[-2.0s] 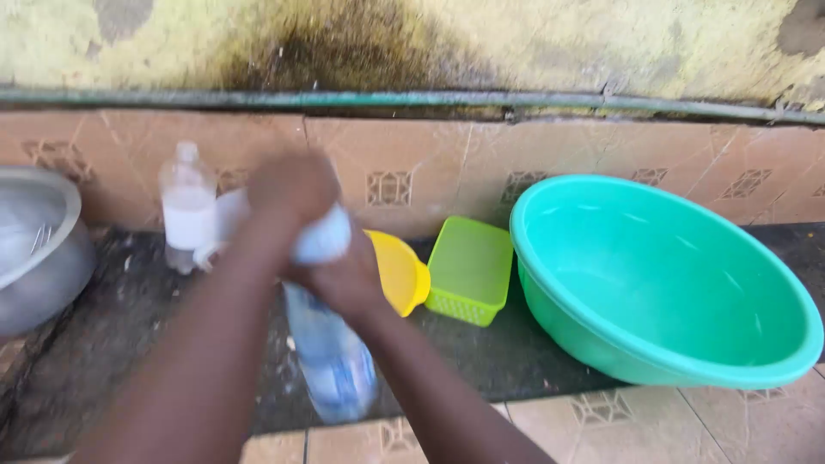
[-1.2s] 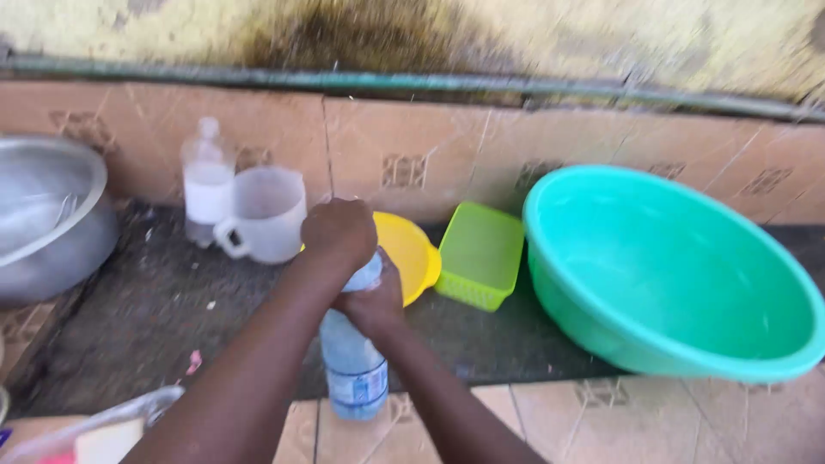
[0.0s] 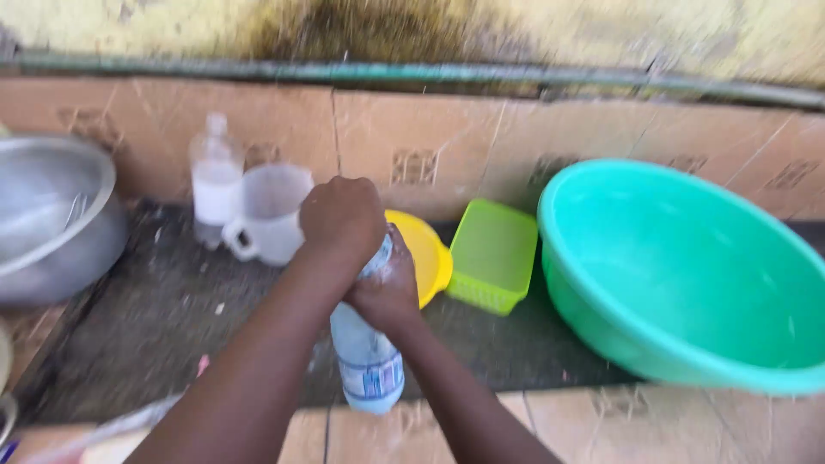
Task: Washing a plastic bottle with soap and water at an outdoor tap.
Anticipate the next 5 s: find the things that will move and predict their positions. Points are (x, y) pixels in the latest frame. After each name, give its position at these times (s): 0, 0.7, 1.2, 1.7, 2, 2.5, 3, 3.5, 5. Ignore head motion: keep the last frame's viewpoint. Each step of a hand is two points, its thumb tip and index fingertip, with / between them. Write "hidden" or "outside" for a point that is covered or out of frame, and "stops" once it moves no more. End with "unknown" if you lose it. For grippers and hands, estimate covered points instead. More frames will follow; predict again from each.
blue plastic bottle with label: (366, 333) (350, 219) (354, 259) (371, 258) (393, 258) (306, 216) (324, 192) (361, 215) (357, 274)
left hand: (366, 215)/(357, 212) (351, 140)/(327, 158) (359, 136)/(333, 160) (291, 175)/(273, 193) (313, 269)/(320, 293) (306, 292)/(310, 290) (307, 270)/(313, 273) (313, 286)/(321, 283) (284, 202)/(271, 217)
right hand: (316, 281)/(352, 225) (373, 237)/(403, 214) (414, 232)/(425, 236) (446, 261)/(423, 275) (451, 206)/(465, 206) (410, 229)/(439, 211) (342, 275)/(396, 236) (336, 288)/(394, 252) (473, 269)/(489, 272)

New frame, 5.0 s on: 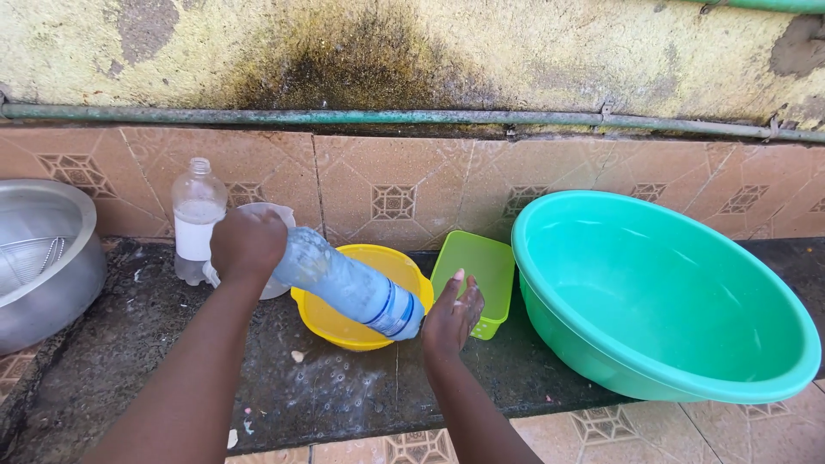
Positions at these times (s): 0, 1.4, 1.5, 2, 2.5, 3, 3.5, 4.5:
blue plastic bottle with label: (346, 284) (304, 189) (329, 299) (349, 318) (329, 312) (286, 210) (303, 291) (316, 261)
left hand: (272, 215)/(259, 230) (315, 51)/(296, 71) (329, 135)/(311, 142) (341, 199)/(335, 194) (319, 184)/(310, 178) (296, 110)/(280, 117) (305, 133)/(295, 131) (320, 146)/(314, 142)
right hand: (457, 276)/(473, 279) (258, 171)/(280, 129) (283, 248)/(301, 200) (300, 273)/(319, 226) (274, 259)/(305, 202) (232, 195)/(277, 136) (253, 237)/(291, 172) (267, 218)/(310, 154)

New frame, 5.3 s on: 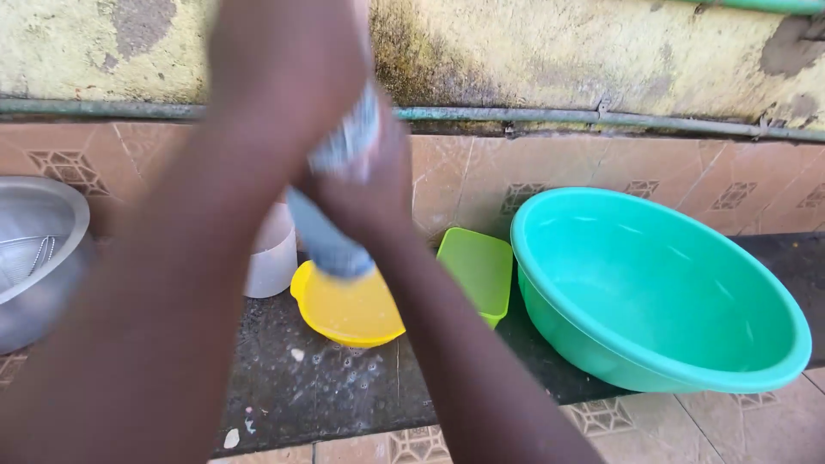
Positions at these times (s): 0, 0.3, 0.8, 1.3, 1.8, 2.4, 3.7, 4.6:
blue plastic bottle with label: (335, 193) (356, 309) (410, 265) (360, 213) (320, 223) (364, 261) (368, 251) (353, 207)
left hand: (347, 109)/(341, 104) (355, 185)/(348, 185) (318, 258)/(324, 291) (320, 282)/(327, 283) (306, 302)/(317, 301) (320, 317)/(328, 318) (322, 308)/(327, 309) (318, 118)/(299, 149)
right hand: (296, 191)/(336, 137) (311, 264)/(340, 209) (363, 291)/(344, 254) (392, 270)/(422, 214) (381, 300)/(410, 266) (379, 303)/(409, 270) (374, 310)/(399, 278) (416, 302)/(456, 283)

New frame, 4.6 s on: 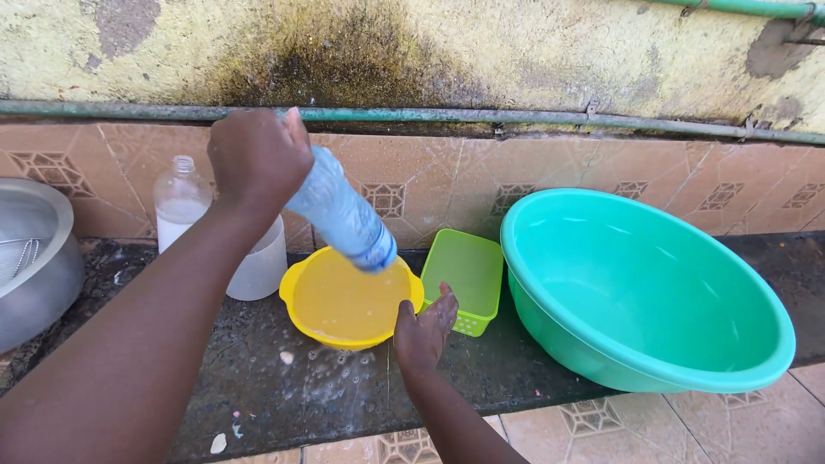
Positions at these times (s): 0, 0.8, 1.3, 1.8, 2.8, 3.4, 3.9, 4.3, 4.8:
blue plastic bottle with label: (339, 210) (386, 246) (432, 231) (418, 203) (415, 237) (411, 234) (429, 239) (444, 236) (446, 247)
small dark blue scouring pad: hidden hidden hidden hidden (387, 277) (377, 278) (374, 279) (369, 290) (328, 296)
left hand: (302, 121)/(283, 152) (323, 295)/(325, 299) (343, 285)/(350, 289) (390, 283)/(387, 267) (365, 276)/(370, 267) (363, 277)/(361, 261) (351, 273)/(361, 267) (362, 285)/(368, 284) (308, 275)/(318, 274)
right hand: (404, 304)/(445, 285) (363, 278)/(384, 259) (406, 223)/(427, 236) (383, 216)/(399, 214) (390, 226)/(385, 233) (390, 231)/(379, 235) (390, 244)/(388, 242) (409, 236)/(418, 235) (413, 243)/(422, 241)

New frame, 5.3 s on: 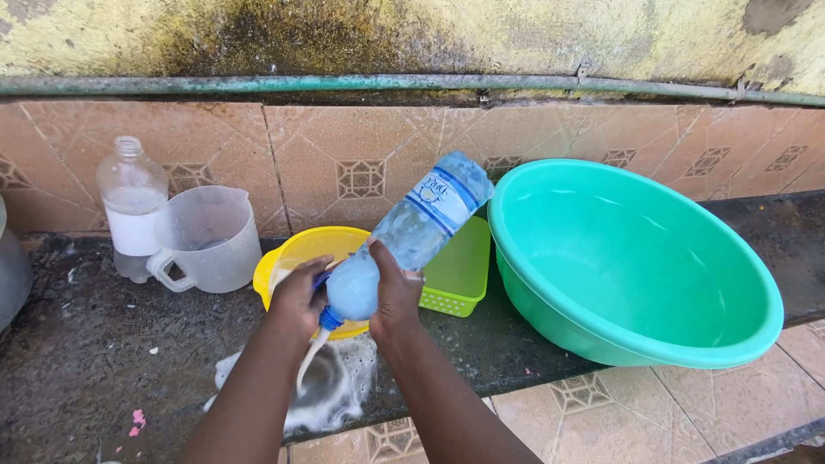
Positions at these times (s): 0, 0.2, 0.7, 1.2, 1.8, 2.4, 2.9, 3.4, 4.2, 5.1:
blue plastic bottle with label: (409, 236) (405, 207) (409, 251) (414, 239) (417, 244) (406, 205) (394, 245) (423, 231) (367, 193) (339, 293)
small dark blue scouring pad: (320, 280) (343, 333) (316, 279) hidden hidden hidden (331, 314) (332, 322) (335, 336) hidden
left hand: (325, 264)/(332, 260) (327, 299)/(341, 292) (298, 253)/(314, 250) (358, 258)/(352, 255) (310, 280)/(322, 270) (337, 280)/(343, 294) (315, 275)/(338, 262) (332, 279)/(340, 269) (323, 293)/(344, 276) (345, 227)/(346, 210)
right hand: (372, 245)/(388, 238) (358, 231)/(394, 219) (382, 238)/(400, 243) (383, 237)/(379, 251) (387, 231)/(389, 238) (364, 237)/(388, 220) (367, 236)/(362, 237) (376, 240)/(419, 239) (318, 251)/(346, 225) (362, 271)/(349, 270)

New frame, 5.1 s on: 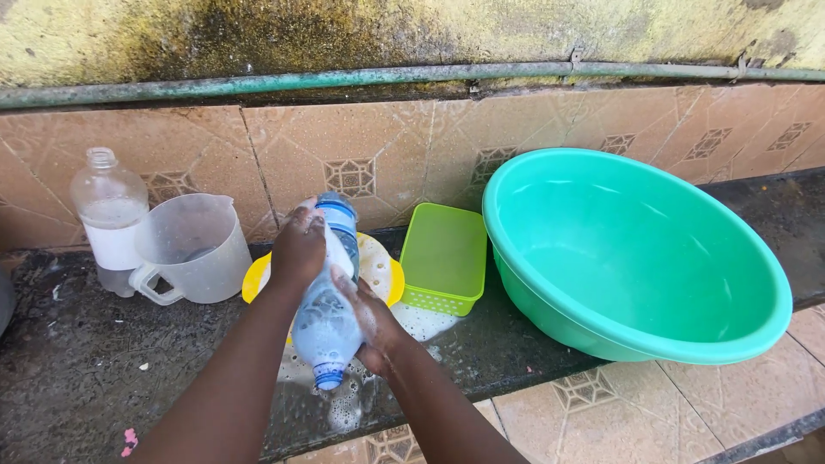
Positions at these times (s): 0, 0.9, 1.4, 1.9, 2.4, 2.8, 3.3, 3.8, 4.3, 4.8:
blue plastic bottle with label: (329, 294) (316, 278) (361, 258) (346, 311) (323, 297) (352, 290) (344, 255) (309, 328) (301, 323) (321, 297)
small dark blue scouring pad: hidden hidden hidden hidden hidden hidden hidden hidden (229, 231) (285, 226)
left hand: (332, 225)/(332, 208) (316, 271)/(320, 264) (381, 299)/(351, 267) (347, 269)/(337, 240) (325, 264)/(283, 252) (350, 283)/(356, 280) (385, 296)/(365, 251) (355, 279)/(352, 279) (257, 225)/(247, 236) (298, 209)/(306, 214)
right hand: (350, 271)/(338, 269) (336, 281)/(323, 273) (364, 263)/(334, 276) (366, 281)/(321, 291) (314, 335)/(352, 269) (361, 266)/(343, 274) (361, 280)/(326, 290) (321, 376)/(326, 309) (320, 368)/(336, 297) (304, 350)/(334, 271)

